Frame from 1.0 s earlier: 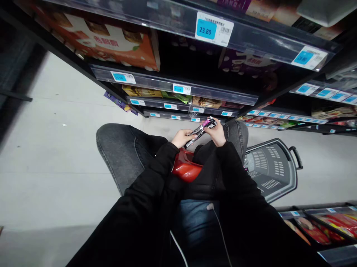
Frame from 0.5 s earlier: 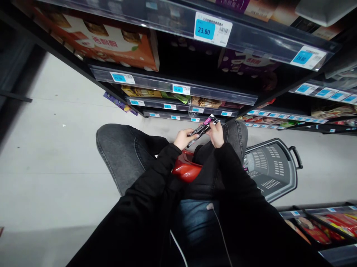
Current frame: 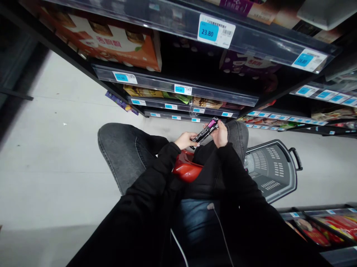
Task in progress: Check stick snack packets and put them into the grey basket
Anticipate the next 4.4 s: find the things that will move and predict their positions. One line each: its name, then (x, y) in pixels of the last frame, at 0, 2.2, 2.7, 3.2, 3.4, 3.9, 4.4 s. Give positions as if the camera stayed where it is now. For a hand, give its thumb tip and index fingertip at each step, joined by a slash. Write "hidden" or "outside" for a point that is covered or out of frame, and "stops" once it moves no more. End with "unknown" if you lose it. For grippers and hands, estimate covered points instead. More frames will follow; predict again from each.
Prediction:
black and pink stick packet: hidden hidden hidden outside hidden (179, 128) (172, 129)
right hand: (219, 119)/(215, 122) outside outside outside unknown

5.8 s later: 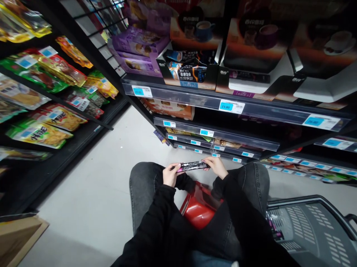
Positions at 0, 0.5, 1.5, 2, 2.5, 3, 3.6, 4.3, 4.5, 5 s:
black and pink stick packet: (192, 166) (193, 166) (196, 181) (193, 178) (194, 178) (194, 179) (196, 181) (187, 167) stops
left hand: (180, 164)/(180, 165) (186, 167)/(183, 160) (196, 186)/(196, 184) (197, 178)/(198, 178) stops
right hand: (204, 160)/(201, 162) (205, 158)/(205, 157) (200, 164)/(199, 166) (197, 166)/(199, 164) (199, 161)/(203, 167) (196, 166)/(199, 162) (199, 162)/(203, 169) (191, 175)/(192, 176) (193, 175)/(193, 174) (199, 166)/(199, 163)

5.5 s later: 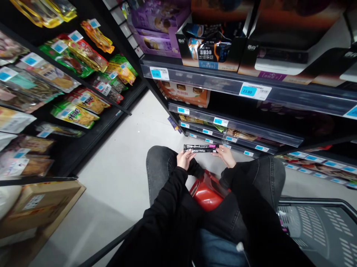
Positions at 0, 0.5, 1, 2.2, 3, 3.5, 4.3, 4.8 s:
black and pink stick packet: (200, 148) (204, 147) (209, 154) (207, 156) (209, 158) (209, 161) (209, 156) (213, 160)
left hand: (191, 150)/(191, 150) (192, 149)/(192, 149) (207, 164)/(205, 159) (208, 160)/(206, 161) (210, 163)/(210, 162) (212, 170)/(210, 166) (214, 166)/(211, 163) (216, 177)/(215, 166)
right hand: (215, 149)/(215, 148) (218, 147)/(219, 146) (215, 151)/(221, 143) (210, 152)/(215, 146) (218, 147)/(217, 149) (220, 146)/(218, 149) (211, 150)/(209, 153) (219, 144)/(217, 148)

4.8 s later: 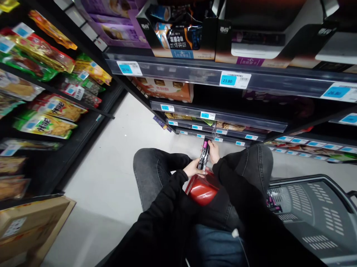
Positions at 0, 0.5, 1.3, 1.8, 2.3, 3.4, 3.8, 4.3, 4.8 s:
black and pink stick packet: (204, 156) (204, 155) (306, 207) (285, 210) hidden hidden hidden hidden hidden
black and pink stick packet: (258, 38) (258, 38) (258, 38) hidden hidden hidden outside (215, 141) (216, 149)
left hand: (207, 173)/(207, 162) (206, 173)/(206, 162) (219, 170)/(219, 164) unknown
right hand: (208, 139)/(207, 143) (209, 138)/(211, 141) (341, 243)/(337, 242) (292, 221)/(291, 221) (318, 155)/(313, 146) unknown

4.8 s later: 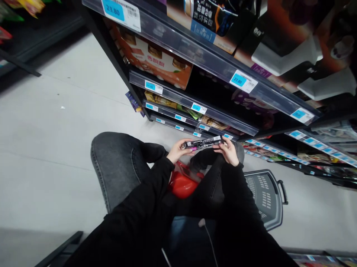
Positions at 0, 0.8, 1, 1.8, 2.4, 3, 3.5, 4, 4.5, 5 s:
black and pink stick packet: (204, 144) (203, 146) (200, 146) (197, 147) (199, 148) (200, 151) (197, 159) (199, 163) stops
left hand: (192, 150)/(192, 140) (191, 146)/(191, 142) (188, 143)/(188, 137) (189, 144)/(188, 141) (192, 145)/(192, 143) (194, 153)/(194, 146) (201, 160)/(198, 160) (204, 163)/(200, 164) (204, 159)/(197, 162) (204, 162)/(197, 163)
right hand: (220, 144)/(221, 138) (219, 146)/(220, 138) (216, 147)/(215, 144) (211, 147)/(211, 147) (211, 144)/(211, 147) (210, 146)/(215, 139) (205, 148)/(203, 146) (204, 146)/(202, 150) (202, 149)/(203, 150) (204, 146)/(203, 150)

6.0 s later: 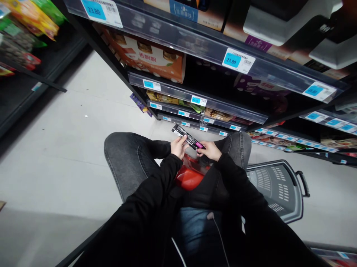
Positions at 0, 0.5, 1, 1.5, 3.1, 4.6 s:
black and pink stick packet: (189, 139) (189, 137) (198, 137) (204, 143) (203, 151) (210, 145)
left hand: (187, 135)/(186, 137) (182, 132)/(182, 134) (192, 139)/(189, 138) (202, 152)/(200, 150) (210, 154)/(207, 150) (206, 163)/(212, 149)
right hand: (196, 151)/(195, 148) (199, 145)/(200, 144) (211, 136)/(214, 134) (211, 136)/(215, 132) (214, 134)/(213, 136) unknown

